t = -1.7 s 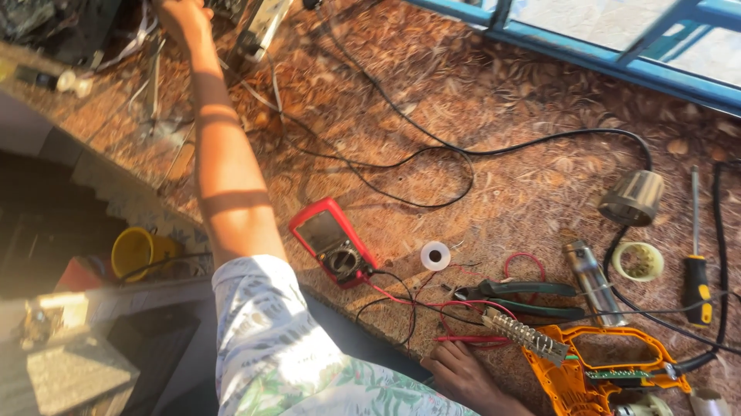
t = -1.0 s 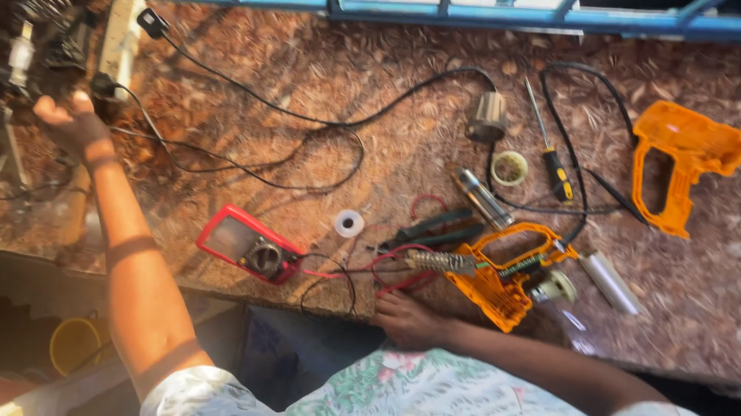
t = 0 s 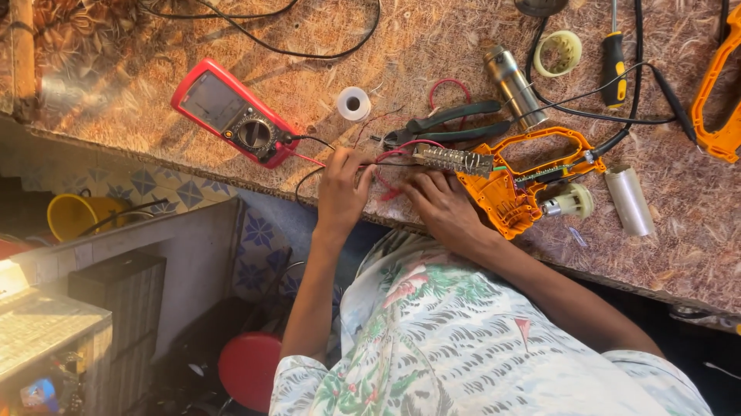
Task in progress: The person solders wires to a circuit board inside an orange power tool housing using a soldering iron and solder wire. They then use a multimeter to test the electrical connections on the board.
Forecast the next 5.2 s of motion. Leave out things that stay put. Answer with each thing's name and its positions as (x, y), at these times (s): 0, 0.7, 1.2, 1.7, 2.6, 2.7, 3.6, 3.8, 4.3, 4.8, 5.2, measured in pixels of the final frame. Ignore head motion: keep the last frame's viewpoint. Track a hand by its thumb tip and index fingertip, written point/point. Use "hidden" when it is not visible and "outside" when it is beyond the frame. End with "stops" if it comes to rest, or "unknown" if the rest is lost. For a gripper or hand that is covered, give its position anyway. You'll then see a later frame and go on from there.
red multimeter probe: (393, 193) (402, 238) (380, 241) (300, 255) (169, 305) (119, 306) (328, 163) (370, 149) (373, 116) (309, 83) (242, 108)
black multimeter probe: (674, 104) (674, 104) (674, 104) (674, 104) (692, 94) (693, 94) (712, 29) (657, 114) (629, 146) (413, 75) (318, 87)
orange tool housing with heating coil and wiring: (521, 180) (561, 164) (533, 178) (544, 180) (576, 198) (576, 198) (576, 198) (576, 198) (576, 198) (519, 184) (509, 180)
dark-handled cutting pliers: (442, 127) (442, 127) (442, 127) (436, 138) (427, 143) stops
heat-tinted steel nozzle tube: (513, 87) (513, 87) (513, 87) (513, 87) (591, 125) (584, 119) (595, 101) stops
left hand: (374, 167)/(371, 163) (440, 220)/(434, 219) (422, 211)/(414, 219) (345, 193)/(366, 192) (147, 336)/(168, 243) (199, 236)/(197, 208) (369, 187)/(393, 199) (401, 169)/(421, 179) (417, 122)/(426, 118) (363, 80)/(368, 64) (292, 101)/(302, 89)
right hand: (414, 198)/(402, 184) (454, 213)/(447, 195) (469, 170)/(469, 139) (484, 156)/(493, 128) (675, 88)/(677, 68) (686, 105)/(695, 86) (608, 34)/(642, 38) (489, 112)/(490, 104) (470, 164)/(473, 137) (461, 166)/(461, 132) (475, 139)/(493, 103)

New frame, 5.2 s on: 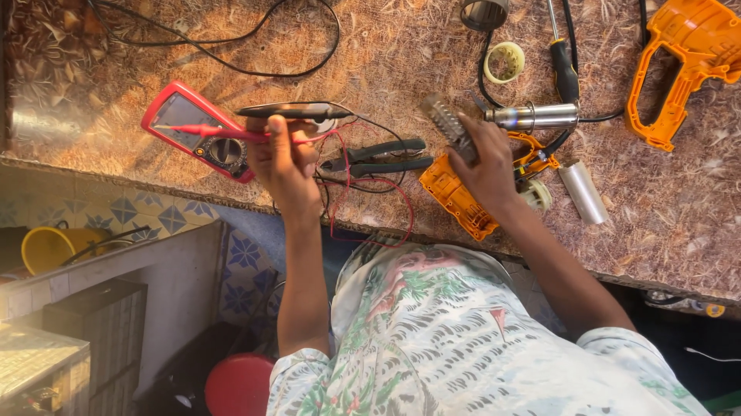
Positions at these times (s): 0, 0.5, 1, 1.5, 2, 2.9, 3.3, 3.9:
red multimeter probe: (226, 133) (195, 192) (298, 193) (371, 185) (392, 199) (428, 210) (430, 213) (424, 213)
black multimeter probe: (289, 111) (270, 183) (365, 184) (524, 192) (546, 215) (511, 228) (506, 226) (498, 219)
orange tool housing with heating coil and wiring: (477, 185) (479, 180) (481, 161) stops
left hand: (272, 123)/(281, 113) (240, 189)/(252, 174) (350, 190)/(355, 181) (404, 203)/(390, 158) (394, 246)/(421, 226) (393, 246)/(410, 266) (394, 250)/(408, 270) (387, 254)/(405, 271)
right hand: (446, 149)/(458, 116) (456, 219)/(466, 169) (443, 204)/(458, 170) (482, 172)/(481, 166) (555, 257)/(517, 215) (487, 231)/(490, 209) (485, 223)/(485, 205) (478, 213)/(478, 199)

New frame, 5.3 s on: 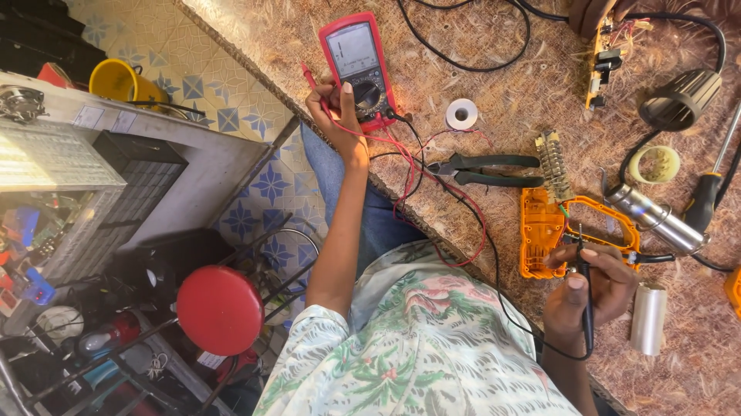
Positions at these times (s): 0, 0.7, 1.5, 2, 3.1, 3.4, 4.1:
red digital multimeter: (358, 72) (362, 75) (375, 78) (381, 84) (390, 74) stops
red multimeter probe: (318, 92) (333, 119) (350, 115) (354, 123) (541, 258) (538, 258) (544, 264)
black multimeter probe: (586, 300) (575, 295) (582, 299) (576, 300) (599, 327) (592, 324) (601, 327)
left hand: (344, 88)/(333, 93) (378, 122)/(336, 107) (402, 114)/(349, 93) (401, 121)/(355, 99) (517, 268)/(540, 252) (514, 265)/(537, 252) (519, 269)/(544, 258)
right hand: (579, 275)/(592, 259) (560, 274)/(568, 252) (565, 274)/(566, 250) (556, 271)/(557, 250) (583, 291)/(583, 260) (579, 286)/(568, 257) (586, 284)/(566, 261)

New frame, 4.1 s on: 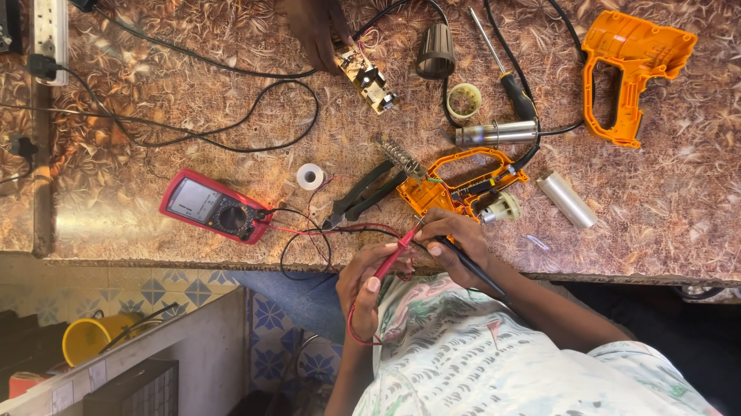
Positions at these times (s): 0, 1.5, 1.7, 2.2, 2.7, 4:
red multimeter probe: (394, 257) (381, 254) (384, 264) (397, 265) (389, 253) (377, 251)
black multimeter probe: (471, 266) (512, 243) (518, 248) (483, 259) (483, 245) (452, 199)
left hand: (375, 278)/(396, 250) (392, 254)/(387, 233) (401, 255)/(390, 244) (414, 255)/(408, 245) (403, 247)/(398, 221) (390, 234)/(381, 223)
right hand: (433, 246)/(417, 237) (496, 217)/(461, 207) (488, 213)/(465, 213) (445, 233)/(443, 230) (447, 215)/(443, 211) (411, 187)/(406, 179)

